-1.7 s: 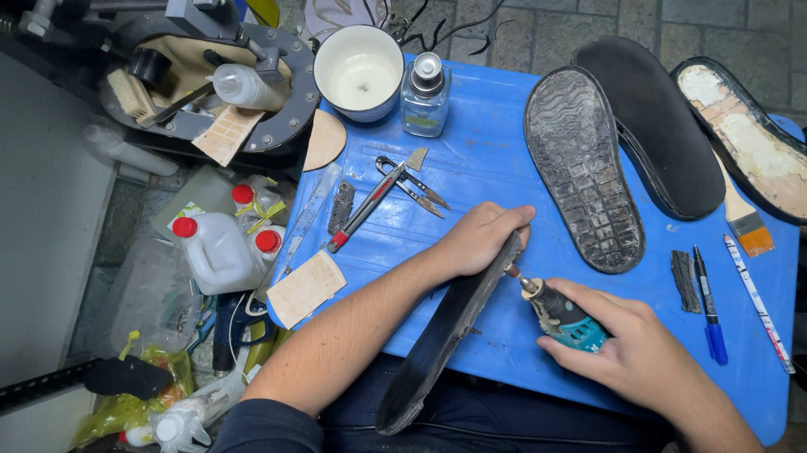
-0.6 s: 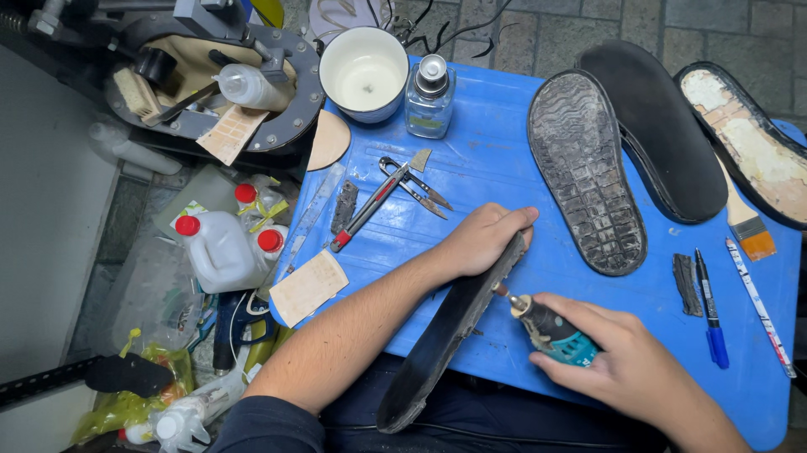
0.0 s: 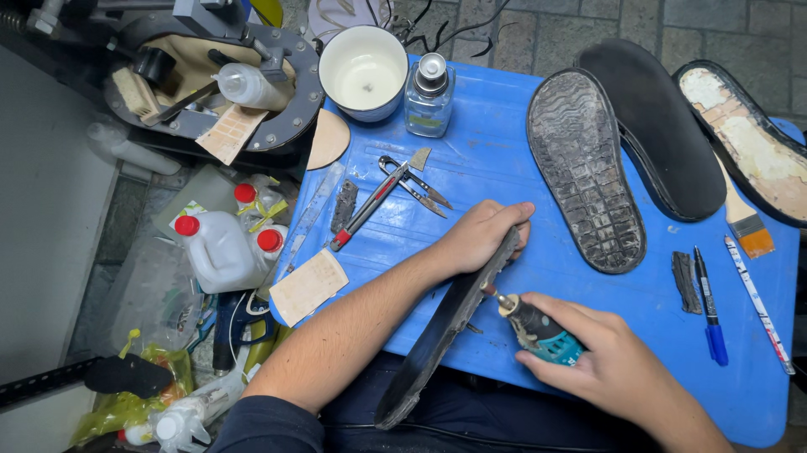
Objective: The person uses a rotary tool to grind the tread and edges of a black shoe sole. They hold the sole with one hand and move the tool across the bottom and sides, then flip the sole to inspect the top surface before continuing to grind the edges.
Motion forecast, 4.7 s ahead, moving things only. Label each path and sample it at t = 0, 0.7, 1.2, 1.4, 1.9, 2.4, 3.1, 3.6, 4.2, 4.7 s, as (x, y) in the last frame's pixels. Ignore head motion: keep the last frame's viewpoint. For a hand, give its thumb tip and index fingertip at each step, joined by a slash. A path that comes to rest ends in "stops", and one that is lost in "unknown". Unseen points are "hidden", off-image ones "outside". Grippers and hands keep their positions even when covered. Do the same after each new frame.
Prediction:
black shoe sole: (449, 325) (449, 328) (449, 326) (449, 326) (453, 325) (491, 309) (508, 234) (518, 220) stops
teal and black rotary tool: (559, 346) (558, 347) (557, 347) (554, 353) (551, 363) (610, 311) (613, 316) (604, 297) (590, 290) (589, 294)
left hand: (530, 204)/(515, 251) (533, 205)/(517, 252) (532, 205)/(517, 252) (533, 202)/(515, 250) (527, 198)/(515, 246) (533, 234)/(514, 194) (505, 252)/(547, 201) (508, 243)/(545, 196) stops
right hand: (526, 363)/(527, 298) (527, 364)/(526, 300) (525, 364)/(525, 298) (522, 368)/(521, 303) (519, 382)/(508, 316) (626, 296)/(583, 253) (609, 298)/(595, 246) (564, 302)/(590, 241) (549, 293)/(574, 235) (550, 301)/(572, 239)

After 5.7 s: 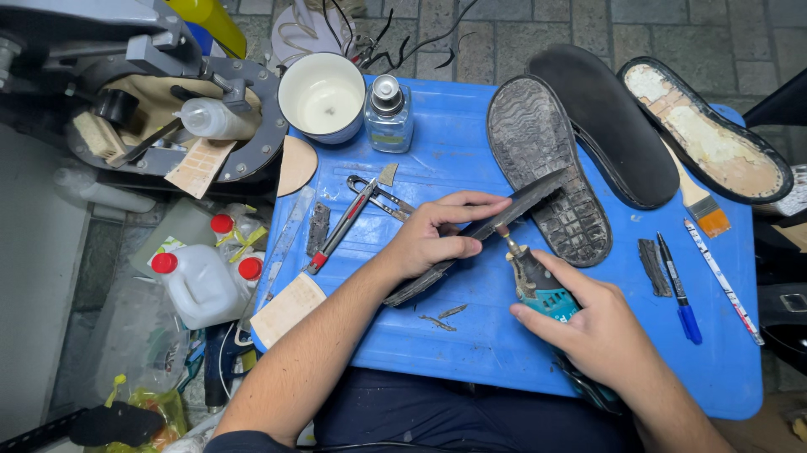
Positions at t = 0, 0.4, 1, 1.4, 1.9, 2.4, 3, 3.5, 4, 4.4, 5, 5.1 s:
teal and black rotary tool: (552, 305) (553, 301) (555, 299) (555, 299) (552, 303) (559, 293) (561, 287) (561, 286) (559, 283) (554, 292) (558, 294) (550, 301)
right hand: (518, 312)/(532, 259) (518, 310)/(528, 251) (520, 309)/(535, 247) (522, 309)/(536, 247) (517, 311)/(537, 255) (524, 299)/(542, 241) (528, 296)/(545, 242) (525, 295)/(545, 239) (523, 292)/(539, 238) (523, 301)/(536, 243) (524, 303)/(539, 242) (518, 309)/(531, 249)

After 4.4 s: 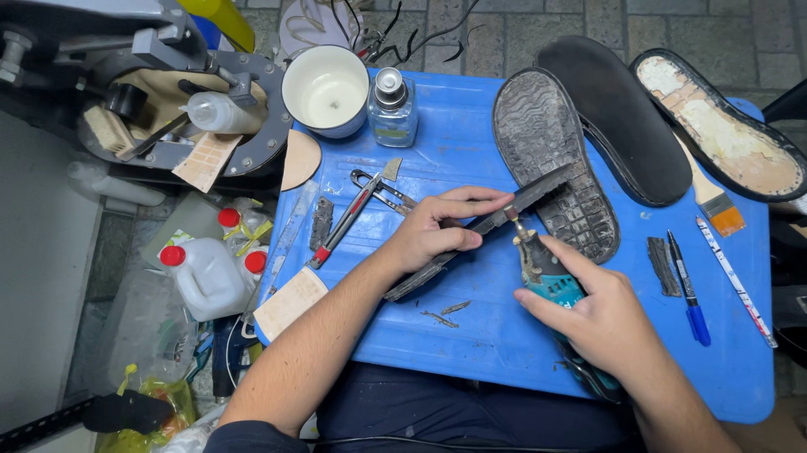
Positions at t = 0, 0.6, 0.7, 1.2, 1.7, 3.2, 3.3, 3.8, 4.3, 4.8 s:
black shoe sole: (483, 225) (486, 225) (482, 229) (476, 203) (493, 189) stops
teal and black rotary tool: (557, 291) (562, 293) (553, 299) (564, 320) (544, 317) (538, 316) (534, 319) (541, 312) (532, 324) (518, 336)
left hand: (473, 245)/(507, 202) (476, 246)/(509, 202) (474, 246)/(508, 202) (477, 220)/(492, 173) (503, 199)/(510, 157) stops
right hand: (525, 299)/(540, 240) (526, 301)/(543, 239) (520, 307)/(535, 246) (535, 332)/(543, 263) (515, 324)/(511, 265) (508, 323)/(502, 266) (506, 329)/(499, 270) (510, 319)/(510, 260) (504, 327)/(500, 273) (493, 341)/(487, 286)

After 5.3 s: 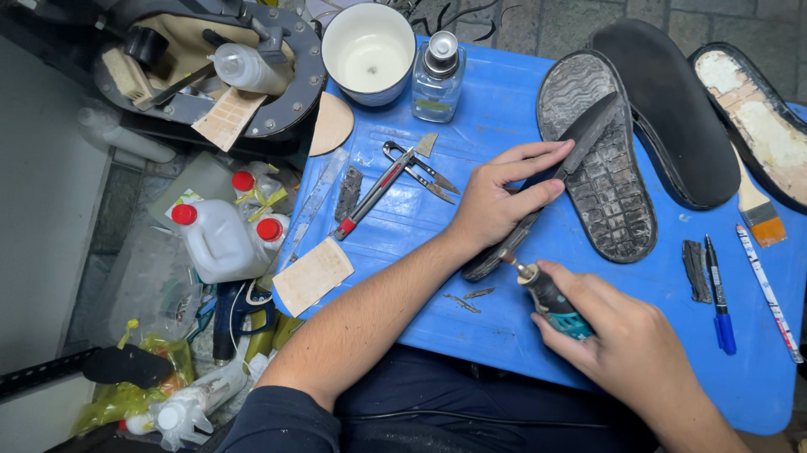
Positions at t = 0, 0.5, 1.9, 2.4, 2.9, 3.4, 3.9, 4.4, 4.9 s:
black shoe sole: (542, 179) (543, 176) (547, 157) (542, 157) (541, 158) (541, 158) (541, 159) (542, 157) (569, 184)
teal and black rotary tool: (569, 322) (583, 310) (627, 307) (619, 286) (593, 306) (586, 312) (570, 317) (572, 316) (716, 291)
left hand: (556, 190)/(566, 149) (552, 189)/(563, 149) (558, 170)/(557, 118) (553, 167)/(557, 121) (551, 167)/(555, 123) (550, 167)/(555, 123) (551, 167)/(555, 121) (551, 169)/(554, 124) (536, 253)/(559, 179)
right hand: (535, 321)/(541, 265) (548, 310)/(560, 252) (584, 317)/(597, 248) (575, 293)/(595, 223) (553, 310)/(558, 249) (545, 314)/(549, 255) (537, 322)/(533, 268) (537, 320)/(537, 263) (762, 277)/(734, 228)

